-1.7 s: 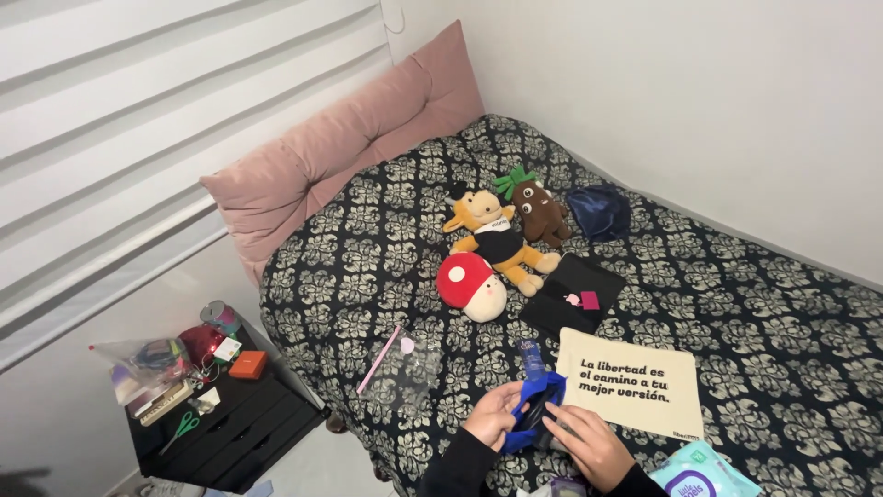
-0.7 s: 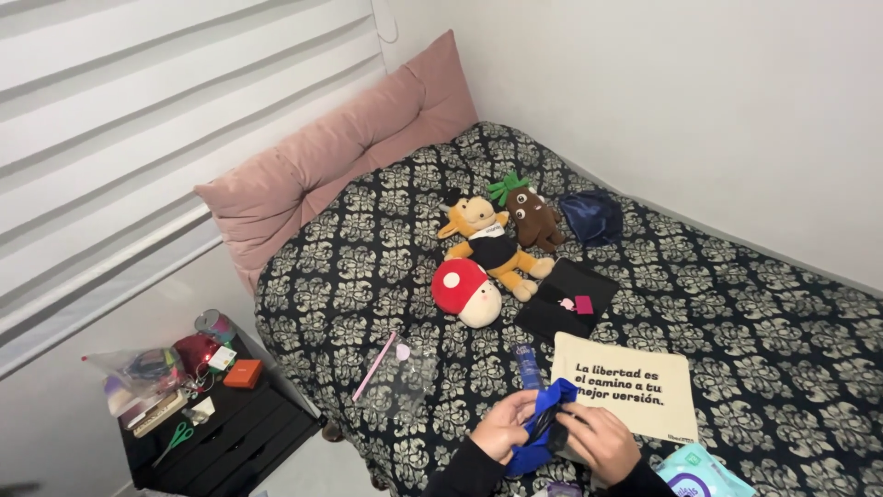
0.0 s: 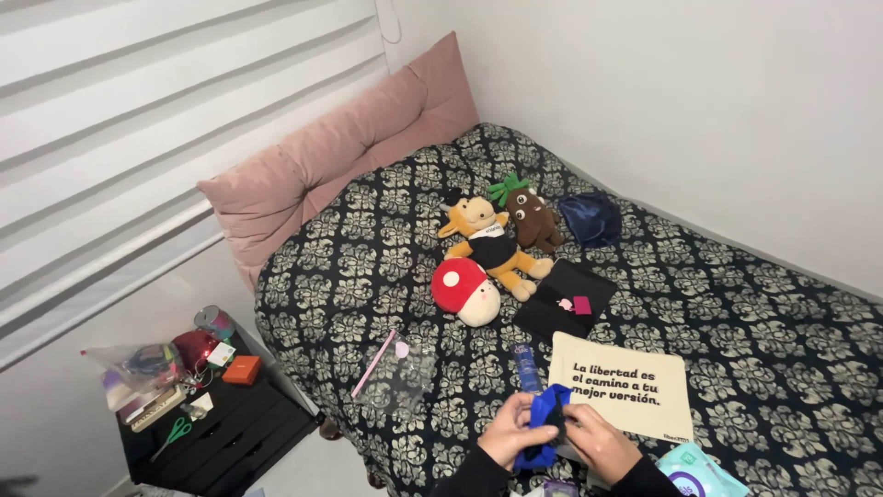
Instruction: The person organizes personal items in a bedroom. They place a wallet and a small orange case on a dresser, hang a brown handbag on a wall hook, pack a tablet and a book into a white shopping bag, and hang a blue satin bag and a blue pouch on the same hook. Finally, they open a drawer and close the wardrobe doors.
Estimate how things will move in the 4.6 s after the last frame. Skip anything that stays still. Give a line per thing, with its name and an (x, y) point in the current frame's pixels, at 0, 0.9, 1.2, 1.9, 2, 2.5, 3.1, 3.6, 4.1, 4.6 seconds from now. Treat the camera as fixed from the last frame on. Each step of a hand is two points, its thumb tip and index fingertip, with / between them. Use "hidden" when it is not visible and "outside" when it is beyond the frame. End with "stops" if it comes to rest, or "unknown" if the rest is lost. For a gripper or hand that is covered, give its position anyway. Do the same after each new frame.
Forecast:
blue IQVIA bag: (542, 427) (540, 419) (550, 435) (536, 433) (522, 439) (530, 452) (492, 406) (482, 450) (497, 434) (497, 434)
clear pouch with pink zipper: (395, 377) (395, 377) (395, 377) (395, 377) (395, 377) (395, 377) (395, 377) (395, 377) (387, 378) (417, 365)
left hand: (555, 431)/(542, 404) (519, 432)/(530, 412) (553, 450)/(541, 396) (510, 416)/(520, 415) (508, 414)/(519, 411) (513, 426)/(527, 422) (461, 394)/(474, 390) (465, 474)/(477, 460) (397, 423)/(375, 433) (407, 386)/(408, 387)
right hand: (561, 434)/(558, 423) (565, 422)/(551, 407) (560, 412)/(550, 403) (565, 425)/(564, 410) (558, 445)/(551, 416) (557, 451)/(534, 447) (510, 395)/(512, 383) (517, 483)/(519, 474) (522, 491)/(520, 484) (563, 462)/(561, 458)

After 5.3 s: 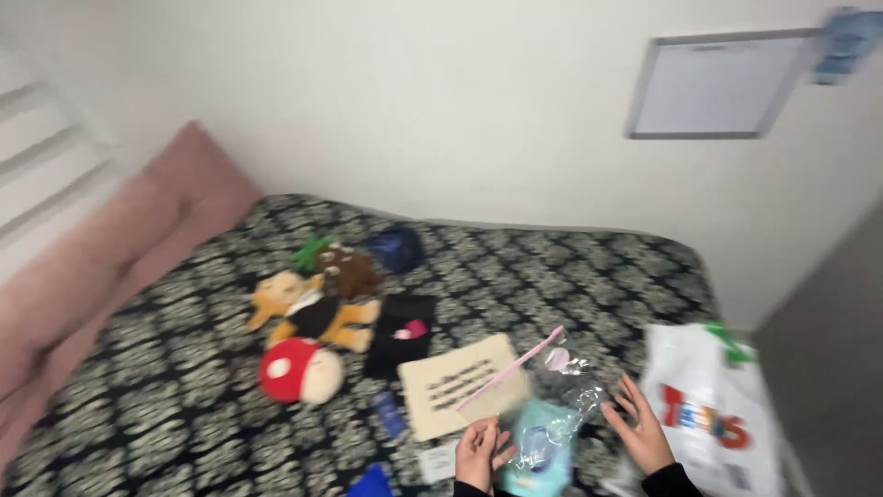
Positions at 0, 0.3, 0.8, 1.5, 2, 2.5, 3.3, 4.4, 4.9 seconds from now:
clear pouch with pink zipper: (535, 400) (699, 393) (882, 367) outside (823, 414) (822, 428) (767, 446) hidden hidden
white shopping bag with green handles: (706, 414) (706, 414) (704, 394) (737, 389) (750, 444) (765, 457) (760, 454) (719, 426) (679, 410)
left hand: (493, 425)/(496, 423) (622, 404)/(625, 404) (683, 340)/(687, 326) (713, 380)/(709, 381) outside outside outside (678, 446)/(676, 415) outside/(573, 494)
right hand: (606, 405)/(625, 375) (742, 415)/(737, 403) outside outside (856, 400)/(844, 384) (850, 387)/(840, 382) (731, 472)/(726, 464) (759, 389)/(758, 386) (756, 368)/(756, 368)

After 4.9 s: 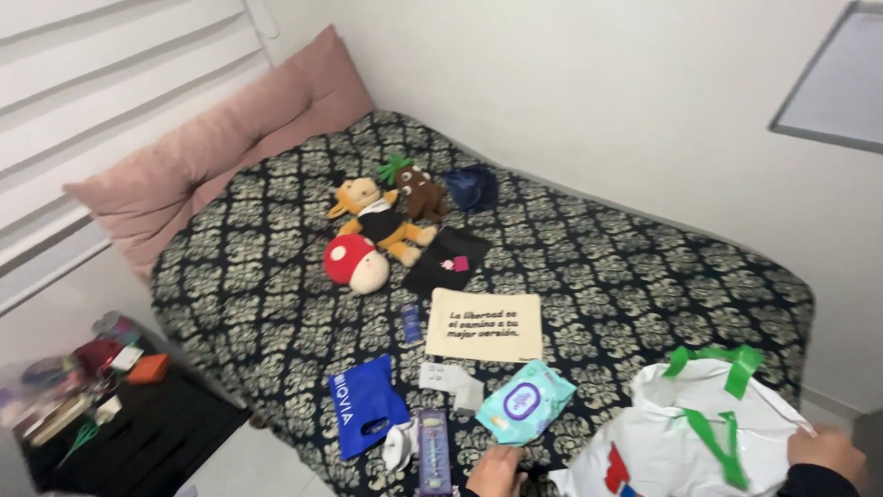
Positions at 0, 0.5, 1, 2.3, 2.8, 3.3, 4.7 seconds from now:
white shopping bag with green handles: (690, 439) (665, 383) hidden hidden (653, 332) (653, 332) (661, 429)
black tablet with pink apple logo: (447, 264) (447, 264) (447, 264) (436, 248) (410, 249) (550, 301) outside
small magenta item: (461, 262) (461, 262) (461, 262) (484, 285) (474, 319) (485, 326) (485, 326)
left hand: (522, 474)/(528, 451) (442, 407)/(445, 395) (413, 316)/(418, 317) (417, 277)/(414, 275) (381, 297)/(375, 297) (509, 359)/(508, 346) (666, 370)/(657, 373)
right hand: (802, 435)/(806, 436) (701, 360)/(703, 344) (521, 311)/(522, 307) (489, 288)/(489, 289) (488, 308)/(493, 312) (565, 397)/(584, 381) outside

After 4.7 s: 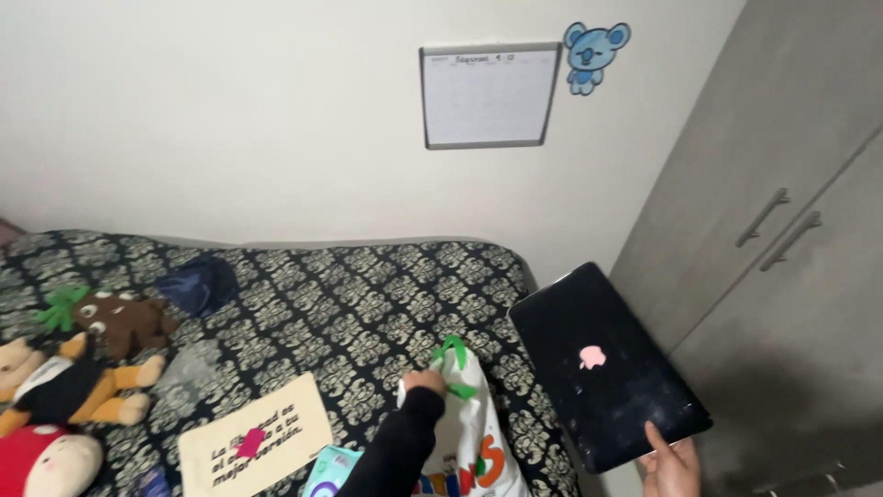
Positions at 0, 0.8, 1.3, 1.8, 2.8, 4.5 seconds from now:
white shopping bag with green handles: (462, 435) (471, 482) outside outside outside (508, 458)
black tablet with pink apple logo: (600, 362) (507, 362) (513, 412) (524, 445) outside hidden
left hand: (442, 380)/(439, 385) outside/(446, 494) outside outside outside (437, 491)/outside
right hand: (647, 420)/(663, 404) (590, 353)/(586, 331) (585, 369)/(572, 360) (552, 400)/(536, 391) outside (559, 408)/(564, 407)

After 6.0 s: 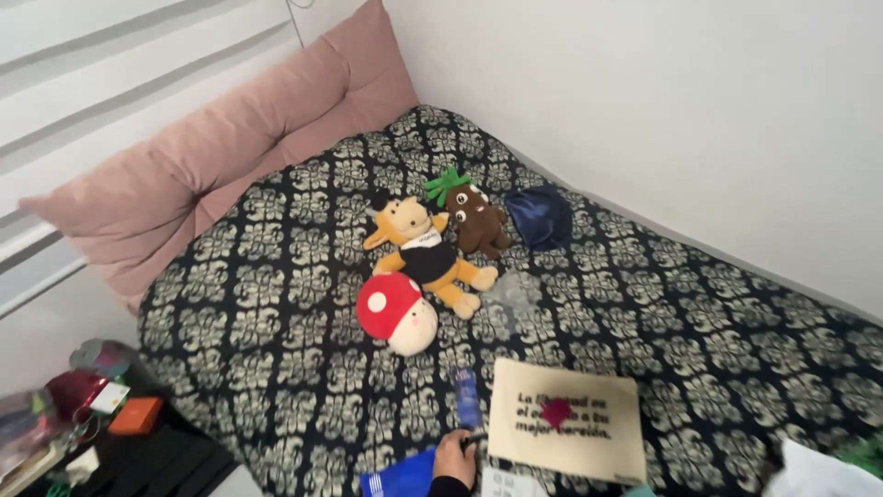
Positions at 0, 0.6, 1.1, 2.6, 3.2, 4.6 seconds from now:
small blue booklet: (468, 398) (467, 389) (461, 396) outside outside outside
translucent plastic wrapper: (510, 304) (510, 304) (515, 303) outside outside outside
left hand: (473, 443)/(471, 434) (477, 413)/(459, 401) (466, 416)/(458, 413) outside outside (781, 445)/(771, 447)

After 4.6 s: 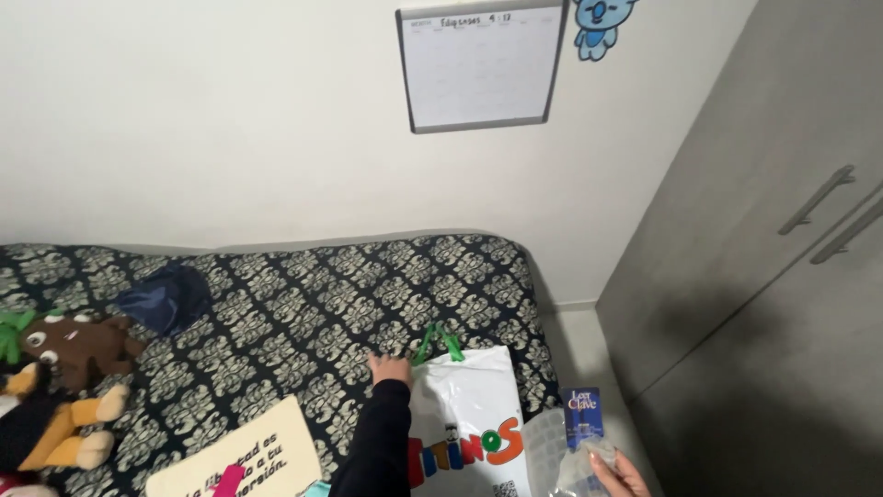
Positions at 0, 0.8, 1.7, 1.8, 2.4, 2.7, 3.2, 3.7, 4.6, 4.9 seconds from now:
white shopping bag with green handles: (465, 428) (488, 490) outside outside outside outside outside outside (445, 453) (434, 441)
black tablet with pink apple logo: hidden outside outside outside outside hidden hidden hidden (407, 451) (407, 451)
translucent plastic wrapper: (559, 456) (540, 423) outside outside hidden hidden hidden hidden hidden hidden
left hand: (404, 368)/(406, 372) outside outside outside outside outside outside outside outside outside
right hand: (592, 456)/(588, 445) (589, 430)/(587, 402) outside outside outside/(605, 490) (623, 454)/(606, 445) (593, 419)/(574, 405) outside outside outside

